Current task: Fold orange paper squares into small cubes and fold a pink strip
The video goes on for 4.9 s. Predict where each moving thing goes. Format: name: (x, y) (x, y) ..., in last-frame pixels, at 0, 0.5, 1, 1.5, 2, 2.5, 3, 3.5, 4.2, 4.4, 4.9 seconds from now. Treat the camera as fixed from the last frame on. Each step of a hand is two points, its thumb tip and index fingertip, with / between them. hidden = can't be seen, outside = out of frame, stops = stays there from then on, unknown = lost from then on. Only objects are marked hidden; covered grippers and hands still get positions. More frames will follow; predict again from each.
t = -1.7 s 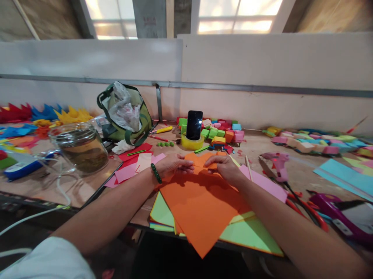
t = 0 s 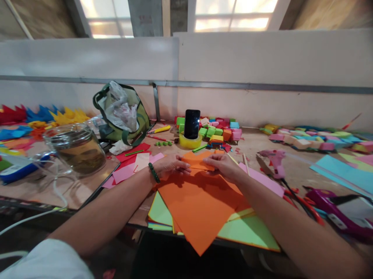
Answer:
small folded orange paper: (198, 162) (196, 165) (196, 166) (190, 170) (192, 164) (191, 168) (195, 175) (197, 169) (195, 155) (196, 155) (198, 156)
left hand: (194, 166)/(187, 164) (193, 162)/(192, 169) (194, 166)/(192, 169) (197, 172)/(190, 172) (199, 164)/(197, 163) (200, 168)/(200, 170) (207, 177)/(204, 181) (200, 168)/(199, 172) (193, 152)/(192, 151) (194, 153)/(194, 151) (195, 154)/(197, 152)
right hand: (202, 160)/(207, 163) (201, 162)/(204, 163) (201, 163)/(203, 164) (199, 161)/(199, 162) (203, 159)/(208, 152) (203, 161)/(206, 153) (196, 164)/(200, 167) (201, 158)/(206, 163) (200, 160)/(205, 162) (199, 162)/(204, 164) (198, 167)/(202, 170)

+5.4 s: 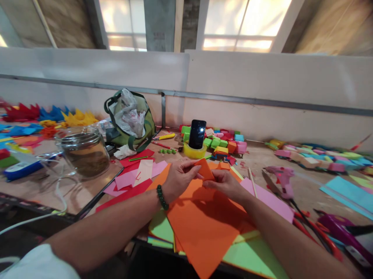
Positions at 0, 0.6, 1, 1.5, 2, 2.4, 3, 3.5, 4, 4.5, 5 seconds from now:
small folded orange paper: (205, 171) (204, 178) (205, 179) (204, 181) (204, 178) (203, 176) (201, 173) (208, 184) (211, 194) (213, 194) (215, 192)
left hand: (202, 166)/(204, 164) (206, 172)/(203, 177) (206, 174)/(200, 182) (206, 173)/(200, 183) (204, 169)/(199, 180) (204, 167)/(196, 176) (202, 166)/(201, 171) (207, 173)/(207, 182) (209, 173)/(205, 182) (208, 176)/(205, 186) (211, 186)/(203, 194)
right hand: (203, 183)/(203, 184) (203, 187)/(209, 193) (204, 189)/(212, 194) (206, 181)/(207, 188) (209, 174)/(210, 182) (211, 173)/(212, 180) (206, 174)/(206, 178) (209, 173)/(211, 175) (209, 173)/(211, 176) (209, 172)/(211, 175) (210, 169)/(213, 174)

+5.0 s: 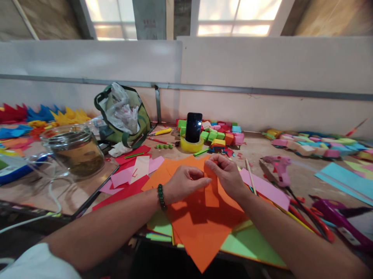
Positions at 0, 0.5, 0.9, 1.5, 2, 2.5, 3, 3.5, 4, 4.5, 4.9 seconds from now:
small folded orange paper: (212, 184) (209, 182) (204, 171) (202, 173) (201, 172) (199, 170) (200, 167) (194, 179) (194, 182) (193, 181) (194, 185)
left hand: (208, 178)/(200, 187) (205, 179)/(197, 185) (199, 167)/(195, 175) (203, 167)/(197, 170) (201, 163)/(193, 169) (199, 162)/(191, 169) (201, 165)/(198, 166) (187, 182)/(192, 187) (184, 195)/(190, 187) (183, 195)/(187, 188) (183, 194)/(182, 193)
right hand: (206, 162)/(209, 167) (204, 165)/(207, 166) (208, 163)/(211, 164) (203, 169)/(206, 174) (204, 168)/(207, 173) (204, 168)/(207, 173) (205, 165)/(208, 171) (204, 185)/(192, 188) (209, 190)/(203, 194) (207, 189)/(198, 189) (212, 194)/(204, 195)

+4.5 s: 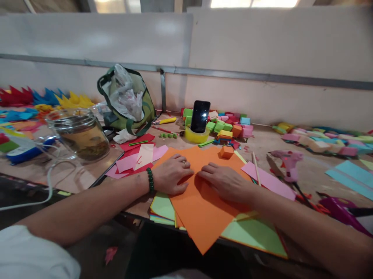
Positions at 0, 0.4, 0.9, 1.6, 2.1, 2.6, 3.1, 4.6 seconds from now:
small folded orange paper: (197, 171) (198, 175) (199, 173) (203, 174) (202, 178) (202, 180) (200, 180) (200, 177)
left hand: (187, 184)/(191, 178) (187, 183)/(186, 182) (190, 191)/(193, 182) (191, 176)/(195, 170) (194, 187)/(195, 179) (195, 181)/(199, 172) (188, 179)/(195, 178) (183, 191)/(181, 191)
right hand: (211, 180)/(202, 179) (216, 185)/(208, 186) (208, 181)/(204, 184) (213, 180)/(213, 170) (216, 189)/(211, 190) (211, 190)/(208, 176) (220, 182)/(208, 181) unknown

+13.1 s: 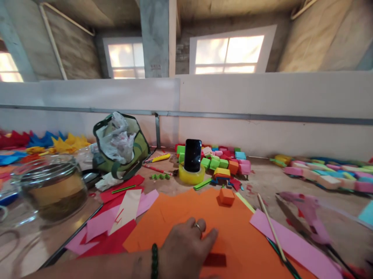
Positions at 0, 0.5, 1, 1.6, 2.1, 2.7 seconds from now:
small folded orange paper: (213, 253) (212, 254) (206, 249) (207, 213) (203, 219) (206, 219)
left hand: (218, 277)/(217, 233) (213, 262)/(202, 263) (199, 251)/(208, 245) (197, 222)/(200, 194) unknown

